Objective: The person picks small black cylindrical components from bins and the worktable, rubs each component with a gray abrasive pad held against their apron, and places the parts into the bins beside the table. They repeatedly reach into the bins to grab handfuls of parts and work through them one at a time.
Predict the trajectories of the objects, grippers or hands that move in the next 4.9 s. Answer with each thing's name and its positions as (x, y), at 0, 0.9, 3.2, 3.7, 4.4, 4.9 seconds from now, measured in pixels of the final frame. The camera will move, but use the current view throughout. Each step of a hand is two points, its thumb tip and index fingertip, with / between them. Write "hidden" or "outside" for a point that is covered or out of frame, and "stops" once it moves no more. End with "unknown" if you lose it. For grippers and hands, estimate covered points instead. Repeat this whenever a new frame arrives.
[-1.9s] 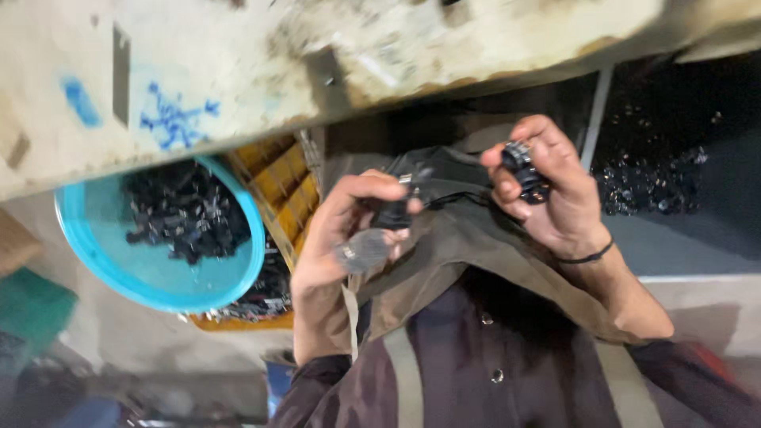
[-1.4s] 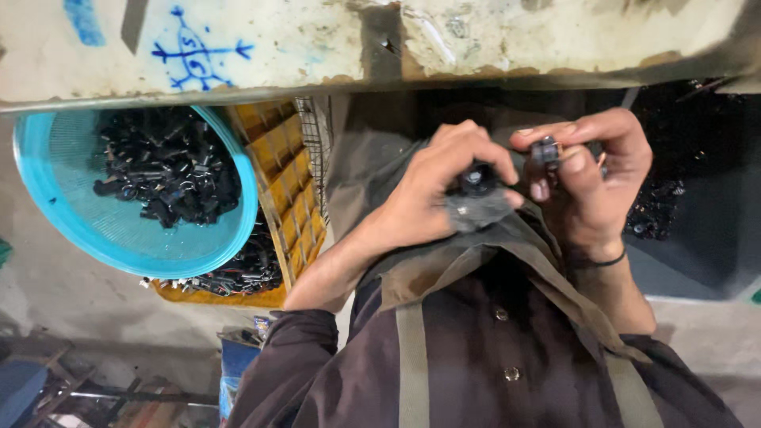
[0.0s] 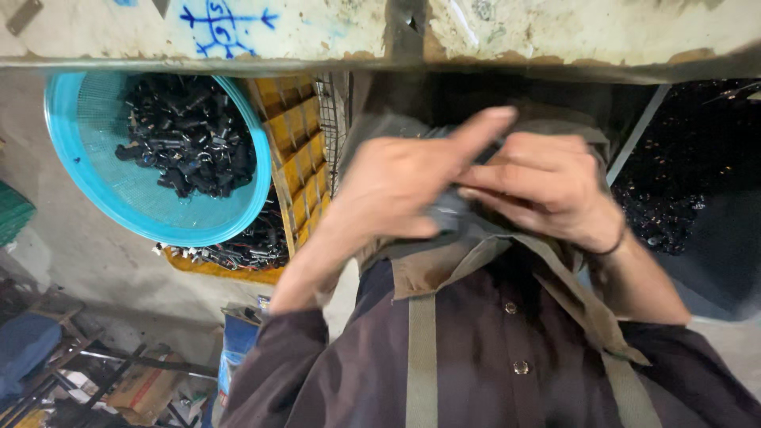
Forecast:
handful of small black switch inserts: (528, 184) (590, 156) (612, 157) (530, 184) (660, 142) (616, 157)
black cylindrical lock housing: hidden hidden outside (515, 181) hidden hidden
left hand: (435, 209)/(491, 97) outside (506, 15)/outside (541, 197)/(570, 81) (295, 159)/(258, 81) outside
right hand: (490, 187)/(490, 173) (634, 152)/(626, 144) (646, 142)/(623, 124) (531, 178)/(548, 171) (666, 119)/(660, 78) (651, 140)/(619, 111)

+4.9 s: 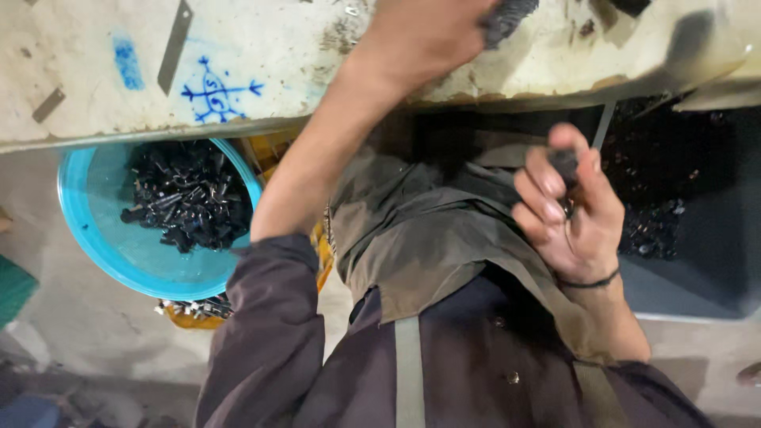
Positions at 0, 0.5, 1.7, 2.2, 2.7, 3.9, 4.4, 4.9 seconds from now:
handful of small black switch inserts: (564, 172) (542, 178) hidden (545, 173) (545, 168) hidden (540, 167) (568, 150)
left hand: (483, 37)/(474, 18) (484, 201)/(476, 140) (451, 247)/(483, 143) unknown
right hand: (589, 155)/(557, 134) (564, 184)/(559, 159) (474, 224)/(472, 208) (580, 146)/(525, 144) (574, 162)/(559, 146) (481, 221)/(468, 208) (580, 154)/(543, 148) (602, 158)/(594, 122)

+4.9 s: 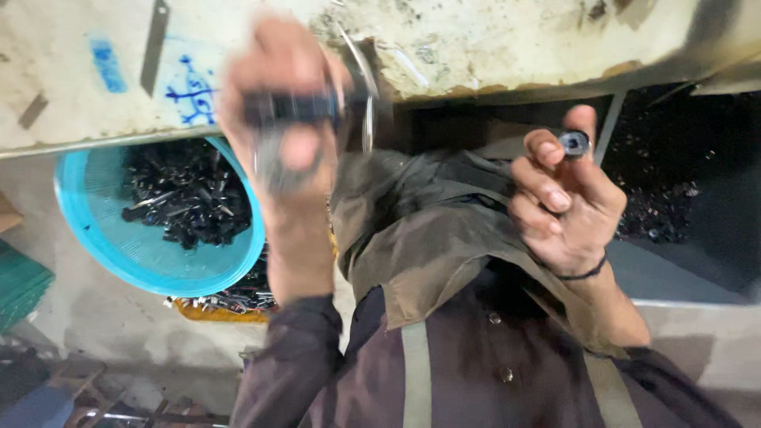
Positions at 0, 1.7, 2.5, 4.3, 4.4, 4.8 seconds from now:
handful of small black switch inserts: (573, 144) (584, 129) hidden hidden hidden hidden
handful of small black switch inserts: hidden hidden hidden (742, 171) (755, 174) (613, 179)
left hand: (323, 122)/(309, 69) (315, 52)/(271, 19) (467, 251)/(527, 143) unknown
right hand: (611, 152)/(602, 113) (611, 144)/(590, 111) (497, 213)/(498, 197) outside outside (665, 180)/(644, 180)

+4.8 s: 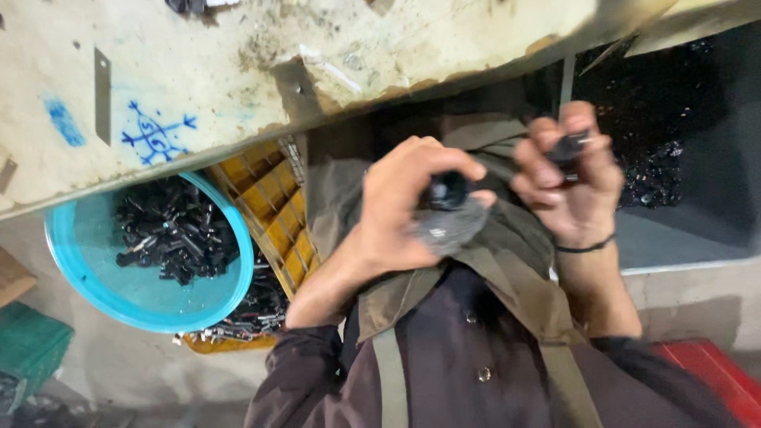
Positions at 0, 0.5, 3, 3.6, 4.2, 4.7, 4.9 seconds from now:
handful of small black switch inserts: (567, 152) (491, 157) (510, 146) (500, 142) (490, 139) (501, 163) (496, 155)
black cylindrical lock housing: hidden hidden hidden hidden hidden (242, 66) (288, 145)
left hand: (492, 192)/(473, 162) (484, 192)/(450, 166) (345, 86)/(337, 84) (449, 248)/(436, 136) (225, 173)/(148, 89) (290, 94)/(225, 53) (327, 189)/(284, 136)
right hand: (615, 145)/(597, 148) (493, 157)/(492, 143) (525, 135)/(520, 133) (470, 210)/(462, 198) (518, 101)/(478, 105) (538, 124)/(502, 128) (532, 124)/(503, 119)

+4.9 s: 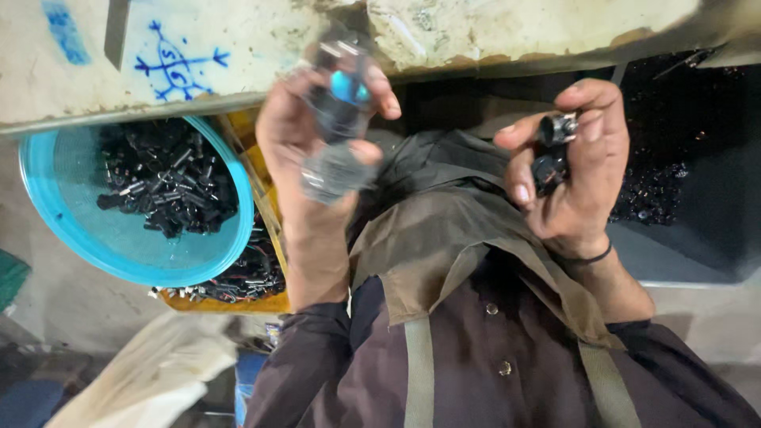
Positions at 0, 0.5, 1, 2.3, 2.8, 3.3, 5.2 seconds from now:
handful of small black switch inserts: (553, 149) (535, 144) (525, 148) hidden (573, 135) (560, 164) (570, 151)
black cylindrical lock housing: (341, 101) (461, 170) (458, 161) hidden hidden hidden hidden
left hand: (376, 158)/(337, 90) (496, 177)/(476, 142) (511, 176)/(498, 136) (470, 263)/(508, 118) (262, 168)/(200, 105) (482, 33)/outside (382, 15)/outside
right hand: (602, 122)/(568, 112) (578, 109)/(547, 122) (548, 149)/(540, 127) (486, 211)/(477, 193) (610, 93)/(584, 97) (593, 163)/(579, 153) (622, 144)/(595, 137)

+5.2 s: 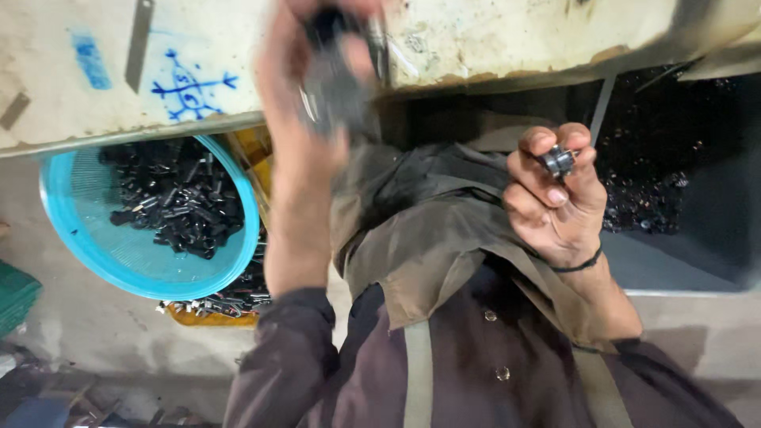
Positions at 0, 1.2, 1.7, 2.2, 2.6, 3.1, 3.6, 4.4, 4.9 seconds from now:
handful of small black switch inserts: (558, 162) (524, 166) (557, 160) (539, 157) (496, 191) (504, 169) (518, 161) (507, 188) (478, 196)
black cylindrical lock housing: hidden hidden hidden (328, 3) (482, 195) (485, 177) (278, 59) (464, 185) (465, 202)
left hand: (375, 42)/(357, 11) (224, 61)/(181, 30) unknown
right hand: (607, 154)/(581, 148) (549, 132)/(511, 142) (595, 139)/(552, 142) (584, 148)/(563, 149) (505, 201)/(523, 187) (520, 161)/(523, 156) (542, 123)/(498, 122) (518, 192)/(530, 168) (479, 195)/(490, 190)

